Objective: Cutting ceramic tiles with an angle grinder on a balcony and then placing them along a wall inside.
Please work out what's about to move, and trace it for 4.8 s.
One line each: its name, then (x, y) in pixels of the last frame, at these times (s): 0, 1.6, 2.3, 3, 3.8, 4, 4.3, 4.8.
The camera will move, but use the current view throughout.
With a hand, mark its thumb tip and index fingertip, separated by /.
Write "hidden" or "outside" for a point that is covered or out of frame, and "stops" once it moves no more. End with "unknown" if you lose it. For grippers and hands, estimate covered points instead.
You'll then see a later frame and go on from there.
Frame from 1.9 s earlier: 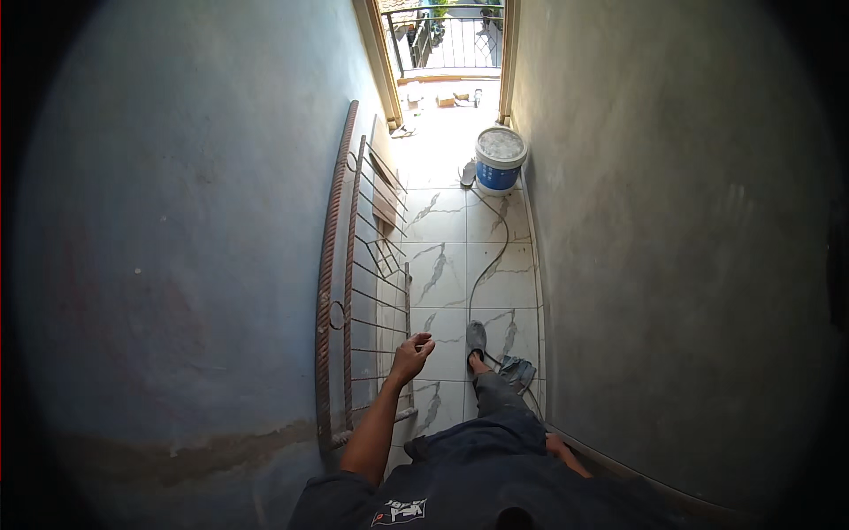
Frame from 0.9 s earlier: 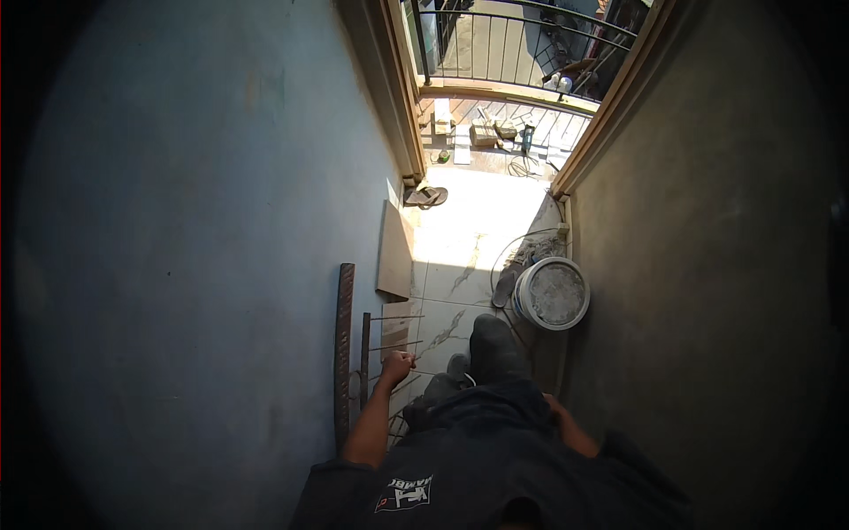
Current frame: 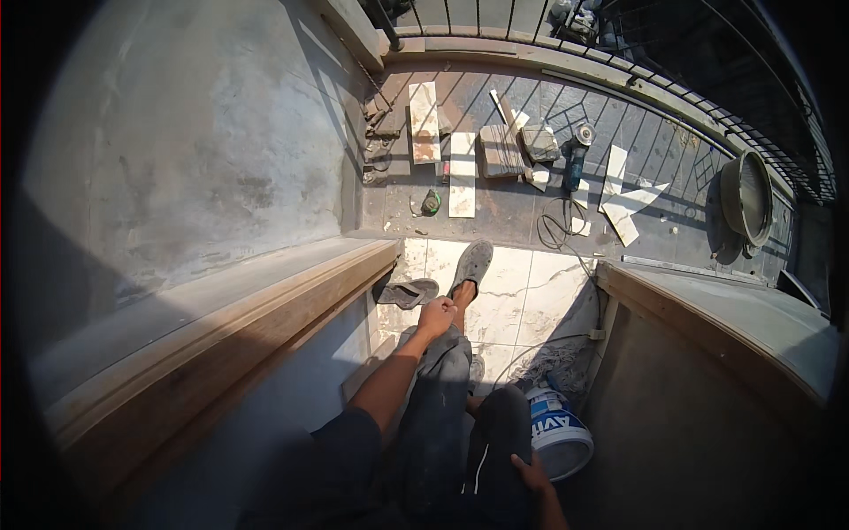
green and black tape measure: (431, 203) hidden hidden outside outside outside outside outside
left hand: (456, 308)/(450, 305) (482, 443)/(490, 436) (518, 515)/(524, 512) outside outside outside outside outside
right hand: (513, 454)/(522, 445) (434, 515)/(435, 498) outside/(441, 529) outside outside outside outside outside

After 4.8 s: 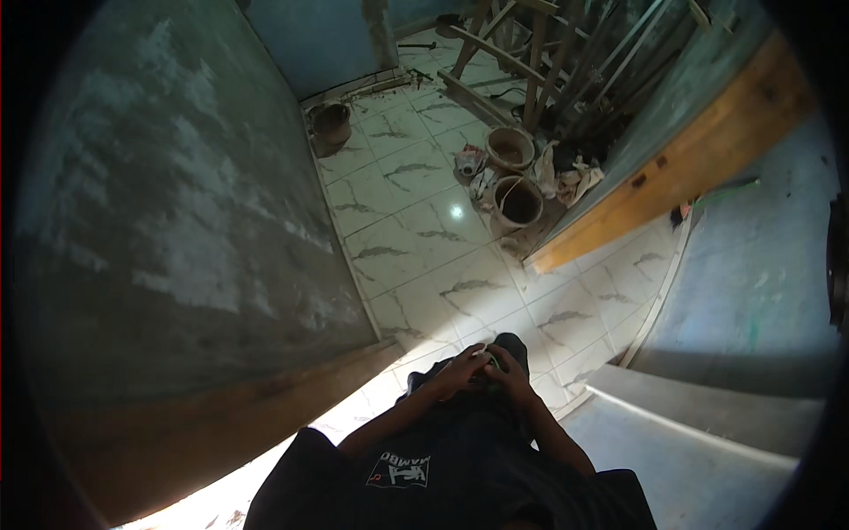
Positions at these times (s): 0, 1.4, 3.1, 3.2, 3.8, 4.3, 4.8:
green and black tape measure: (488, 364) hidden (412, 75) (409, 75) (404, 77) stops
left hand: (484, 359)/(484, 349) (360, 115)/(361, 123) (393, 83)/(394, 84) stops
right hand: (487, 366)/(488, 348) (471, 111)/(482, 116) (403, 74)/(405, 73) (403, 74)/(404, 73) (401, 78)/(401, 77) stops

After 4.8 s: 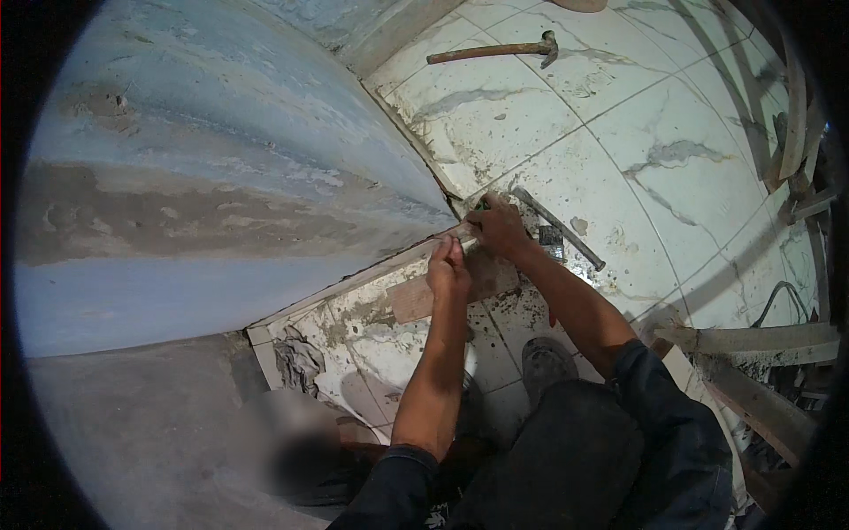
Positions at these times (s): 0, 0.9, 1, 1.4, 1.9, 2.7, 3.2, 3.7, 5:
green and black tape measure: (483, 207) (493, 222) (519, 218) (542, 299) (515, 332) (503, 304) (503, 293) (490, 306) (522, 279)
small cut skirting tile piece: (458, 233) (467, 231) (473, 230) (472, 232) (473, 228) (471, 230) (470, 230) (472, 229) (478, 230)
right hand: (472, 230)/(469, 218) (483, 223)/(490, 208) (505, 216)/(511, 211) (537, 269)/(528, 270) (510, 301)/(505, 309) (502, 271)/(489, 280) (503, 263)/(487, 271) (483, 278)/(471, 285) (509, 243)/(511, 229)

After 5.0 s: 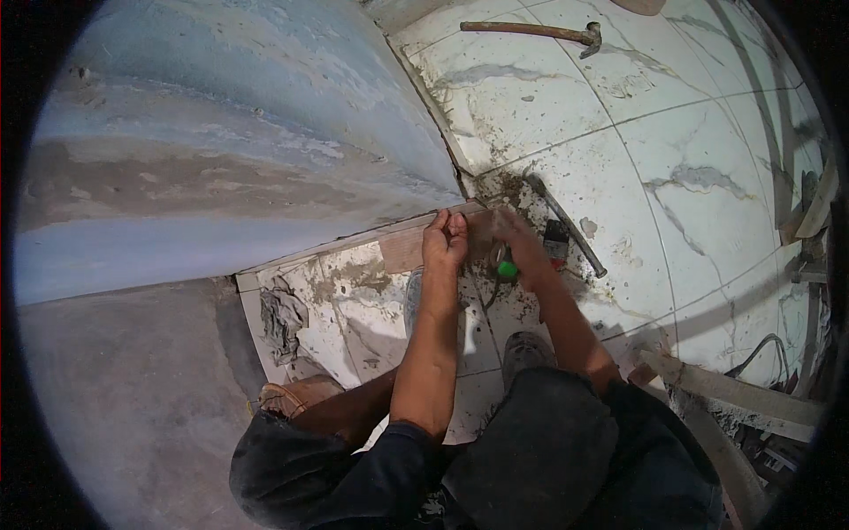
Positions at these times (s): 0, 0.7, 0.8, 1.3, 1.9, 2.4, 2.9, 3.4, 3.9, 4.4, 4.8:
green and black tape measure: (505, 266) (500, 258) (497, 260) (502, 261) (510, 297) (510, 310) (511, 278) (496, 258) (492, 259) (500, 259) (500, 259)
left hand: (438, 208)/(443, 213) (437, 212)/(443, 214) (437, 212)/(444, 211) (446, 211)/(450, 210) (435, 212)/(440, 213) (436, 211)/(442, 213) (437, 212)/(443, 216) (435, 210)/(444, 215) (452, 249)/(450, 238) (457, 238)/(452, 224) (453, 231)/(451, 216)
right hand: (497, 229)/(502, 213) (476, 232)/(478, 200) (475, 234)/(479, 201) (482, 234)/(488, 198) (510, 260)/(508, 251) (507, 282)/(504, 281) (499, 260)/(507, 248) (471, 238)/(477, 206) (469, 242)/(475, 207) (475, 245)/(480, 204) (477, 240)/(481, 205)

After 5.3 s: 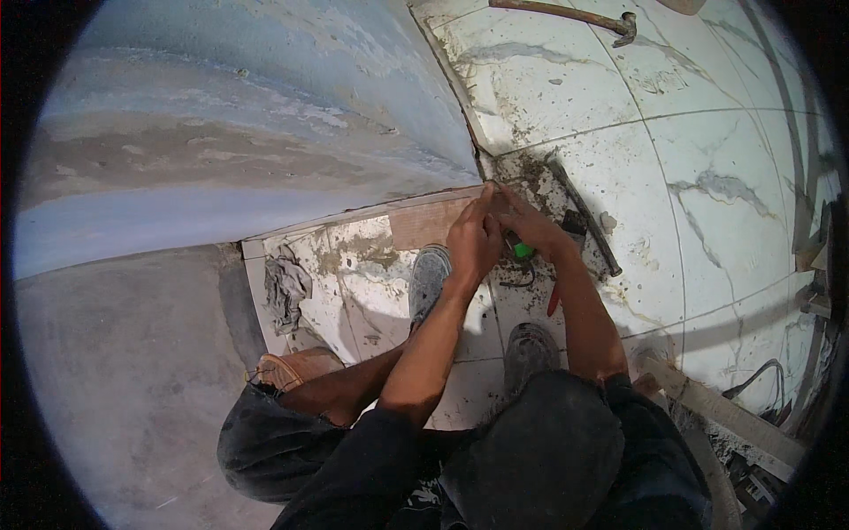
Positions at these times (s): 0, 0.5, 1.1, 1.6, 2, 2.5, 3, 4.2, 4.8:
green and black tape measure: (520, 246) (516, 247) (501, 224) (502, 227) (498, 236) (497, 242) (547, 335) (548, 293) (528, 266)
right hand: (496, 220)/(504, 185) (494, 222)/(497, 188) (489, 243)/(515, 209) (488, 249)/(511, 216) (481, 256)/(499, 214) (474, 259)/(501, 209) (533, 327)/(536, 312) (538, 273)/(550, 261) (515, 241)/(526, 235)

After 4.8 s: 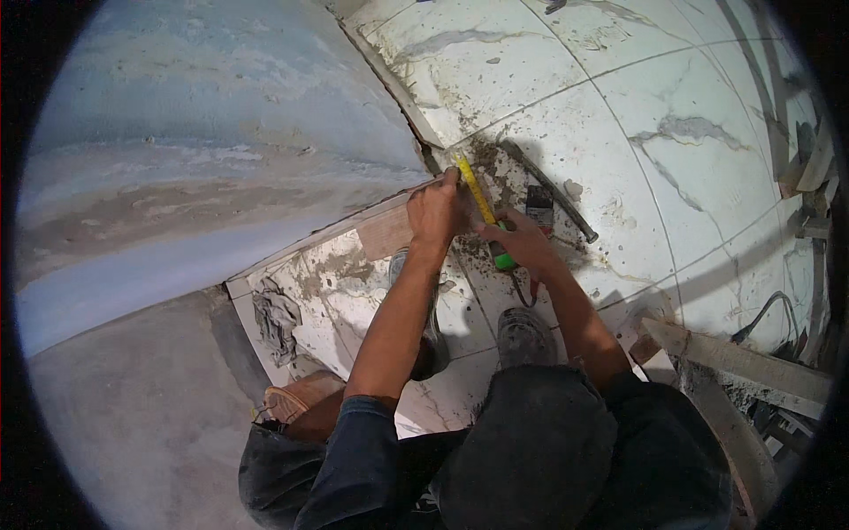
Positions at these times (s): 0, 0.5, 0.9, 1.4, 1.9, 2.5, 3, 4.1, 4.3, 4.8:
green and black tape measure: (501, 250) (489, 242) (485, 239) (480, 239) (481, 238) (482, 239) (483, 238) (481, 238) (508, 247) (525, 275)
left hand: (456, 202)/(452, 184) (451, 194)/(447, 180) stops
right hand: (481, 229)/(494, 220) (466, 222)/(482, 214) (464, 221)/(480, 212) (460, 224)/(477, 212) (459, 224)/(474, 216) (459, 225)/(478, 213) (460, 225)/(478, 214) (462, 224)/(480, 213) (489, 237)/(509, 218) (511, 266)/(531, 237)

